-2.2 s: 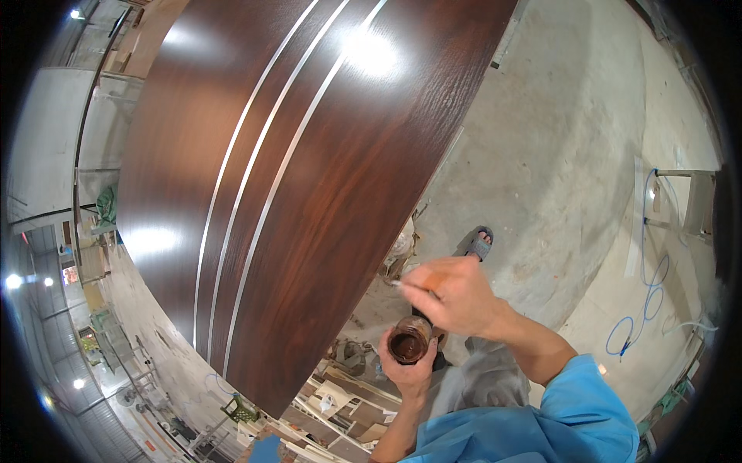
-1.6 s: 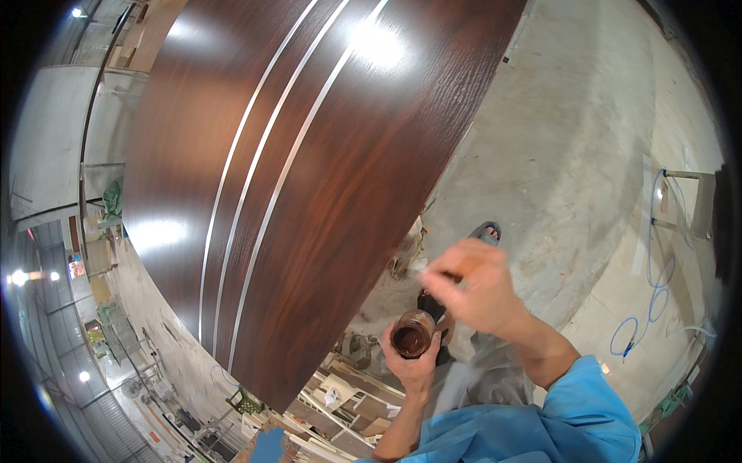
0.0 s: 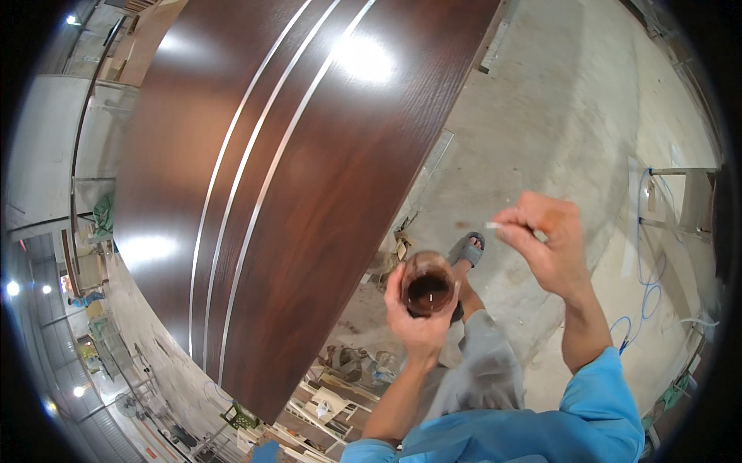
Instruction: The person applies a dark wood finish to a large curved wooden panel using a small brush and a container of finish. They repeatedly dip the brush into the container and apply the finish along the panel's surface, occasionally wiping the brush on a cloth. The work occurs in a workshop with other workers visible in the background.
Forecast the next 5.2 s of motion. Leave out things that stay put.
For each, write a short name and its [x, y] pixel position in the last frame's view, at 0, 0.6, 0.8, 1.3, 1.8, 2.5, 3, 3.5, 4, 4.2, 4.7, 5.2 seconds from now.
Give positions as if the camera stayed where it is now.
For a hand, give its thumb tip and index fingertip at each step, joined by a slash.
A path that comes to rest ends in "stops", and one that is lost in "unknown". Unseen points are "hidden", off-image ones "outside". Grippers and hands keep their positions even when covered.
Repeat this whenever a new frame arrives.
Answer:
small jar of dark wood finish: [427, 286] [487, 188] [486, 183] [474, 188] [457, 218] [463, 214] [457, 222] [457, 223] [451, 234] [445, 240] [440, 253] [427, 279]
small thin paintbrush: [496, 226] [527, 187] [532, 183] [517, 105] [495, 88] [480, 114] [468, 130] [471, 130] [463, 144] [461, 150] [464, 138] [436, 197]
black cloth: [453, 310] [472, 217] [475, 213] [486, 222] [483, 246] [485, 244] [482, 247] [483, 249] [477, 256] [473, 261] [462, 280] [449, 306]
left hand: [457, 288]/[395, 267] [503, 200]/[460, 164] [498, 195]/[463, 159] [494, 198]/[445, 172] [479, 221]/[434, 203] [483, 220]/[441, 199] [480, 223]/[439, 201] [480, 226]/[437, 205] [476, 231]/[439, 214] [472, 234]/[432, 218] [461, 260]/[419, 240] [447, 285]/[407, 268]
right hand: [500, 229]/[501, 221] [556, 208]/[561, 198] [553, 199]/[562, 193] [523, 115]/[519, 109] [493, 96]/[493, 95] [484, 114]/[485, 115] [478, 129]/[477, 131] [481, 129]/[484, 126] [466, 149]/[472, 146] [466, 156]/[477, 157] [465, 158]/[469, 160] [439, 205]/[442, 208]

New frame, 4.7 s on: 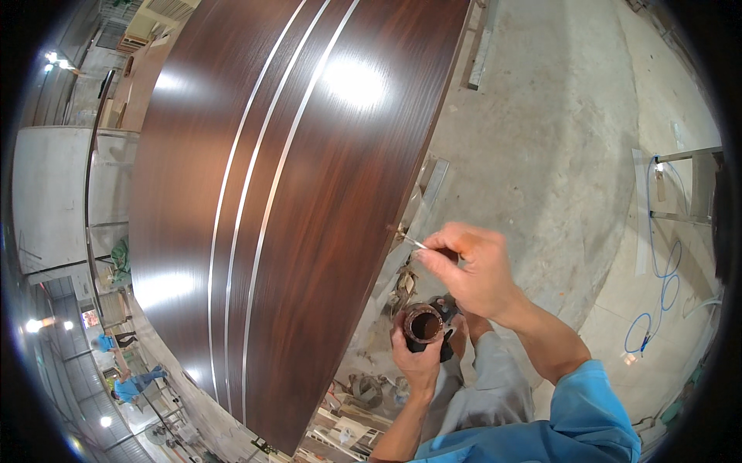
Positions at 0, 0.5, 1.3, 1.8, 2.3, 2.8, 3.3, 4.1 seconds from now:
small jar of dark wood finish: [422, 324] [413, 346] [413, 354] [419, 344] [432, 327] [449, 300] [450, 300] [411, 373]
small thin paintbrush: [420, 245] [394, 305] [392, 303] [400, 287] [420, 224] [461, 130] [447, 181] [373, 355]
black cloth: [443, 347] [434, 368] [434, 372] [441, 362] [456, 341] [473, 310] [471, 310] [434, 383]
left hand: [442, 329]/[402, 314] [432, 350]/[394, 337] [432, 355]/[393, 344] [438, 346]/[399, 334] [455, 329]/[411, 313] [473, 305]/[425, 286] [476, 304]/[428, 286] [432, 371]/[392, 366]
right hand: [419, 269]/[425, 267] [396, 315]/[402, 313] [394, 315]/[400, 312] [413, 282]/[419, 278] [432, 221]/[435, 215] [460, 136]/[463, 140] [448, 193]/[457, 191] [377, 358]/[388, 352]

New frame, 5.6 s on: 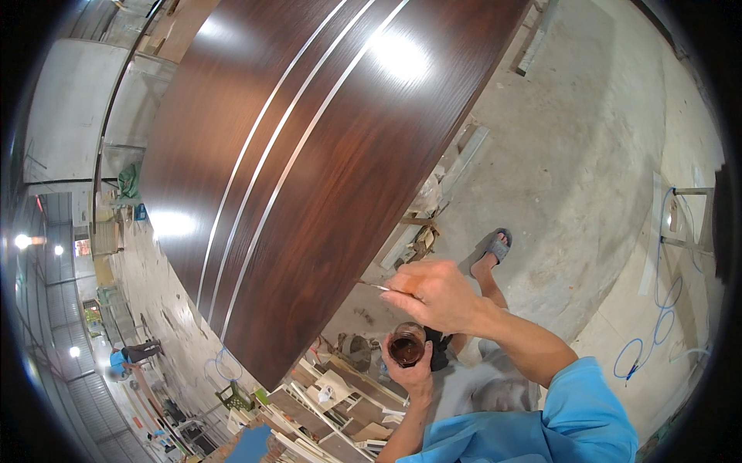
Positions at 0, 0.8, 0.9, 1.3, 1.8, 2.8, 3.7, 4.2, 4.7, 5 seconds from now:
small jar of dark wood finish: [407, 345] [376, 399] [376, 401] [376, 412] [374, 426] [382, 419] [381, 389] [410, 361] [442, 321] [457, 298]
small thin paintbrush: [385, 289] [338, 345] [339, 348] [312, 374] [303, 383] [320, 359] [371, 297] [446, 198] [508, 85] [504, 89]
black cloth: [436, 350] [397, 392] [397, 396] [399, 408] [390, 414] [404, 410] [408, 382] [435, 350] [469, 303] [486, 279]
left hand: [430, 344]/[387, 335] [395, 397]/[360, 390] [395, 400]/[361, 393] [393, 409]/[361, 404] [389, 421]/[360, 422] [400, 415]/[369, 413] [402, 386]/[365, 381] [435, 357]/[392, 351] [469, 317]/[419, 308] [485, 292]/[431, 288]
right hand: [392, 291]/[400, 285] [342, 346]/[352, 345] [340, 351]/[351, 352] [316, 374]/[324, 372] [303, 388]/[309, 386] [324, 359]/[334, 355] [372, 298]/[382, 296] [444, 203]/[450, 209] [504, 101]/[508, 114] [506, 88]/[516, 100]

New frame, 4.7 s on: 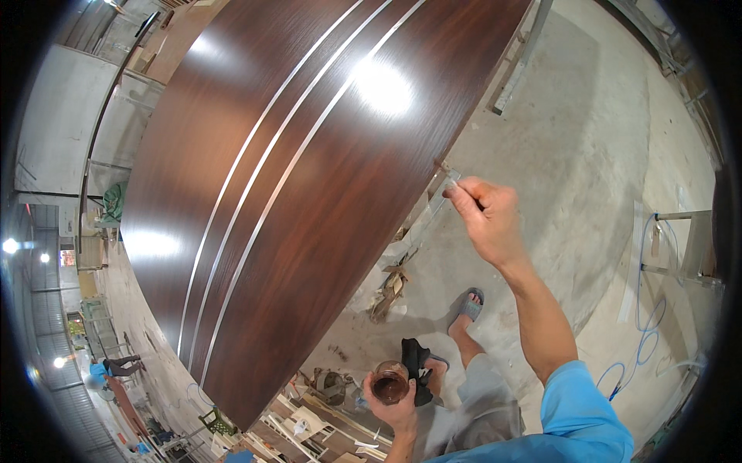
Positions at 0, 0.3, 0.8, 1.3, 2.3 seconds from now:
small jar of dark wood finish: [390, 384] [402, 368] [413, 350] [456, 292] hidden
small thin paintbrush: [453, 182] [449, 185] [512, 113] [486, 302] hidden
black cloth: [415, 369] [431, 351] [441, 333] [466, 263] [364, 287]
left hand: [415, 381]/[369, 373] [429, 363]/[379, 358] [441, 346]/[388, 337] [486, 293]/[426, 278] [487, 330]/[457, 313]
right hand: [445, 203]/[451, 213] [450, 187]/[462, 195] [501, 130]/[497, 149] [488, 295]/[476, 305] [370, 339]/[361, 319]

